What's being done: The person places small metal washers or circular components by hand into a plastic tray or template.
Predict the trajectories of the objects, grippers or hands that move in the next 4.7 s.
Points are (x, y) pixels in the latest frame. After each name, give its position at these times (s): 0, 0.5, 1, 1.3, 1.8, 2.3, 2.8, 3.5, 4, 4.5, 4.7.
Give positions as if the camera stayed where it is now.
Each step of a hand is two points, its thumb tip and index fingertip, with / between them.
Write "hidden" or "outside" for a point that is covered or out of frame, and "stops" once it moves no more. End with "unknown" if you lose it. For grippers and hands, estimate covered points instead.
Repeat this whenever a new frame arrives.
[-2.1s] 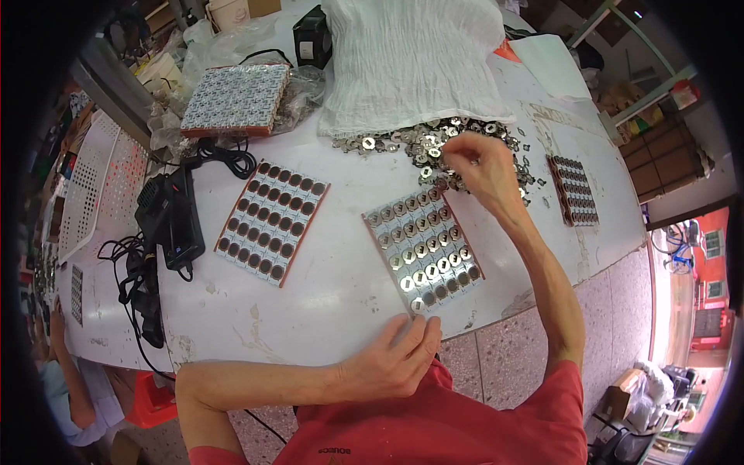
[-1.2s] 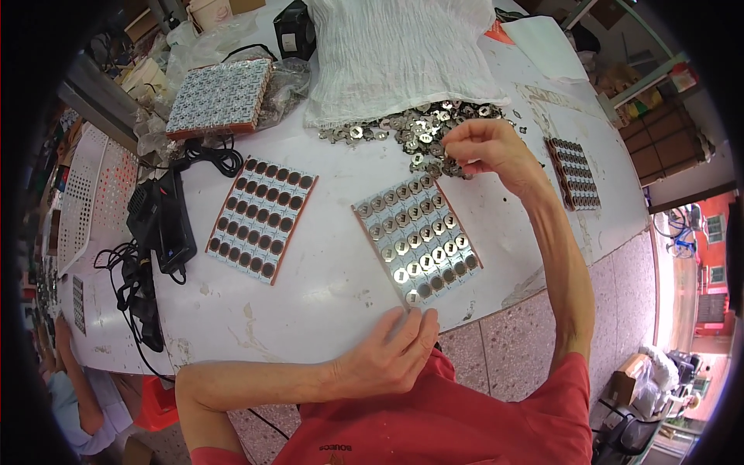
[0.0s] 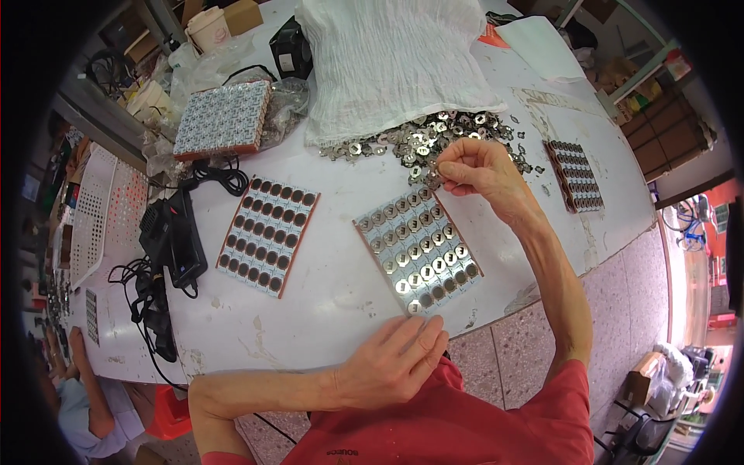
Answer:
round metal contact clip: (436, 170) (414, 200) (422, 198) (427, 189) (447, 225) (431, 296) (426, 297) stops
left hand: (424, 359)/(437, 336) (407, 211)/(405, 201) (401, 193)/(406, 189) (386, 165)/(390, 139) (420, 353)/(435, 334) (410, 329)/(412, 283) (412, 327)/(414, 285) (412, 329)/(414, 286) stops
right hand: (440, 166)/(441, 170) (418, 199)/(415, 196) (425, 194)/(421, 194) (429, 191)/(424, 186) (450, 228)/(441, 218) (439, 304)/(434, 291) (436, 298)/(431, 287) (438, 302)/(437, 297) (439, 302)/(435, 289) (418, 173)/(408, 165) (412, 169)/(407, 166)

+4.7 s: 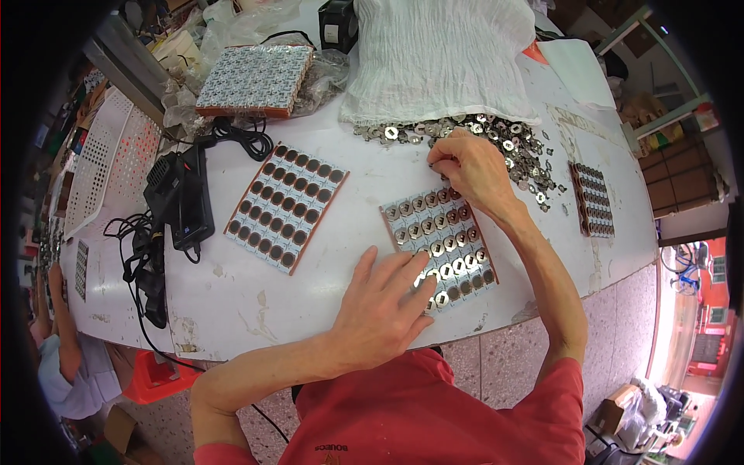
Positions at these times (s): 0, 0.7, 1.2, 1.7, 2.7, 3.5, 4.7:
round metal contact clip: (435, 165) (453, 274) (450, 291) stops
right hand: (441, 164)/(436, 160) (457, 280)/(448, 261) (454, 293)/(455, 286) (454, 296)/(457, 287) (467, 280)/(464, 261) (422, 161)/(414, 153) (400, 173)/(396, 161)

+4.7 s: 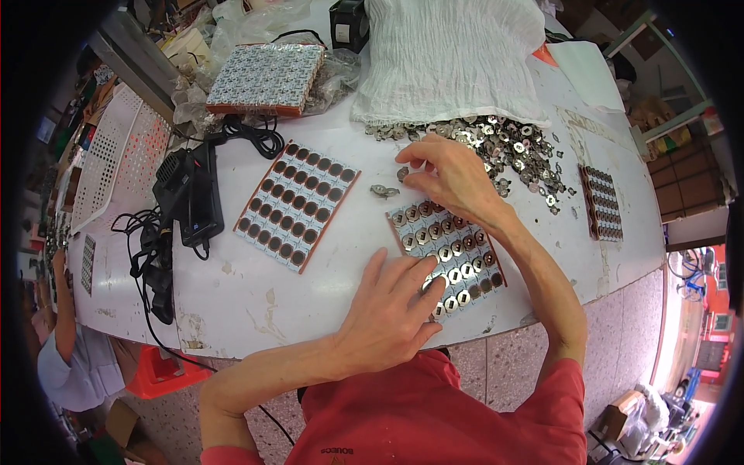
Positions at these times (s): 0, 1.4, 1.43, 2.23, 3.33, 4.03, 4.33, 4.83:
round metal contact clip: (403, 174) (473, 291) (472, 290) (470, 292) (467, 302) stops
round metal contact clip: (389, 192) (389, 192) (389, 192) (389, 192) (386, 186) (425, 172) (430, 163) (440, 158)
right hand: (413, 175)/(409, 163) (481, 289)/(475, 281) (481, 287)/(474, 279) (476, 294)/(475, 288) (395, 194)/(391, 180) (426, 182)/(424, 176) (424, 179)/(429, 175) (439, 169)/(437, 163)

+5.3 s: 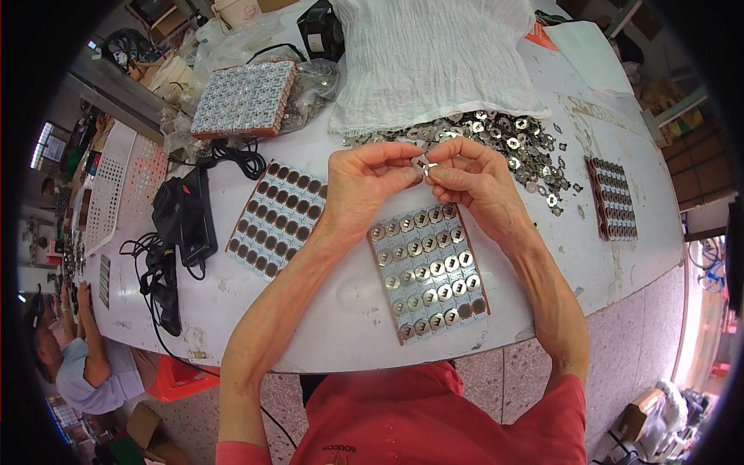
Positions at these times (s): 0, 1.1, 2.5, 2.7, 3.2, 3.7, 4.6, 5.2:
round metal contact clip: (428, 167) (422, 169) (434, 155) (427, 168) (421, 170) (448, 146) (485, 289) (473, 302)
left hand: (414, 174)/(419, 152) (413, 173)/(416, 162) (399, 170)/(402, 160) (396, 166)/(399, 155) (411, 164)/(417, 155) (416, 164)/(418, 146) (443, 338)/(466, 276) (444, 336)/(466, 278)
right hand: (431, 171)/(427, 163) (426, 179)/(425, 168) (435, 168)/(438, 166) (428, 173)/(432, 170) (429, 172)/(427, 164) (454, 153)/(444, 140) (489, 296)/(487, 291) (481, 303)/(477, 289)

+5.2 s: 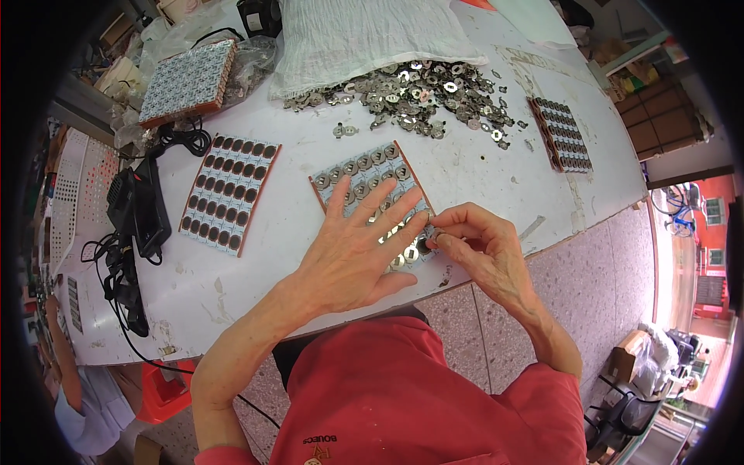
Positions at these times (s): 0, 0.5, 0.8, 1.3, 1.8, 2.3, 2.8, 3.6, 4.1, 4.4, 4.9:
round metal contact clip: (350, 130) (350, 130) (350, 130) (350, 130) (350, 130) (350, 130) (350, 130) (361, 135) (358, 121) (351, 122) (333, 158)
round metal contact clip: (338, 131) (338, 131) (338, 131) (338, 131) (338, 131) (338, 131) (338, 131) (352, 137) (346, 125) (337, 128) (322, 153)
left hand: (409, 284)/(421, 218) (410, 283)/(423, 219) (410, 282)/(421, 218) (412, 281)/(418, 218) (411, 282)/(418, 219) (410, 280)/(420, 217) (416, 281)/(426, 223) (421, 279)/(429, 219) (423, 280)/(429, 217) (347, 175)/(337, 141) (323, 162)/(324, 135)
right hand: (441, 240)/(434, 227) (437, 239)/(431, 225) (435, 239)/(431, 228) (429, 249)/(429, 242) (433, 252)/(430, 240) (434, 253)/(433, 244) (412, 172)/(404, 158) (373, 131)/(378, 127) (374, 123)/(375, 120) (373, 130)/(374, 123) (350, 167)/(352, 154)

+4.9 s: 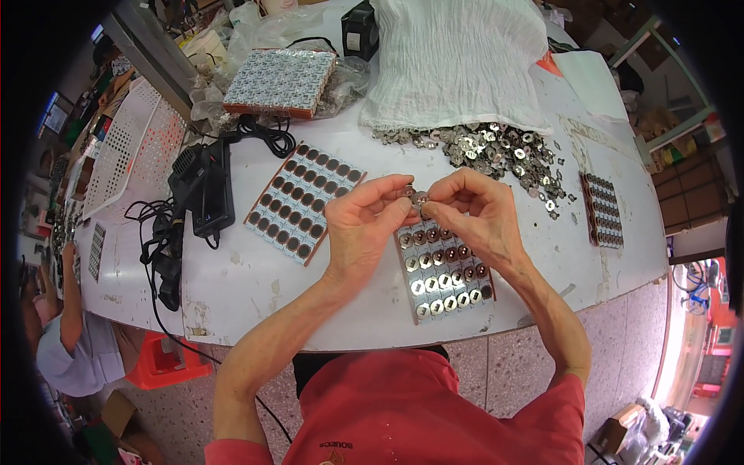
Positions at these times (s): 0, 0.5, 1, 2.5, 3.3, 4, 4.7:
round metal contact clip: (420, 200) (428, 211) (437, 209) (493, 285) (483, 290) stops
round metal contact clip: (412, 193) (422, 200) (417, 175) hidden hidden hidden hidden
left hand: (407, 201)/(411, 176) (412, 207)/(414, 186) (406, 181)/(414, 165) unknown
right hand: (429, 211)/(434, 200) (437, 210)/(429, 202) (443, 210)/(435, 205) (497, 289)/(487, 283) (485, 293)/(485, 286) (490, 300)/(492, 290) (488, 287)/(493, 279)

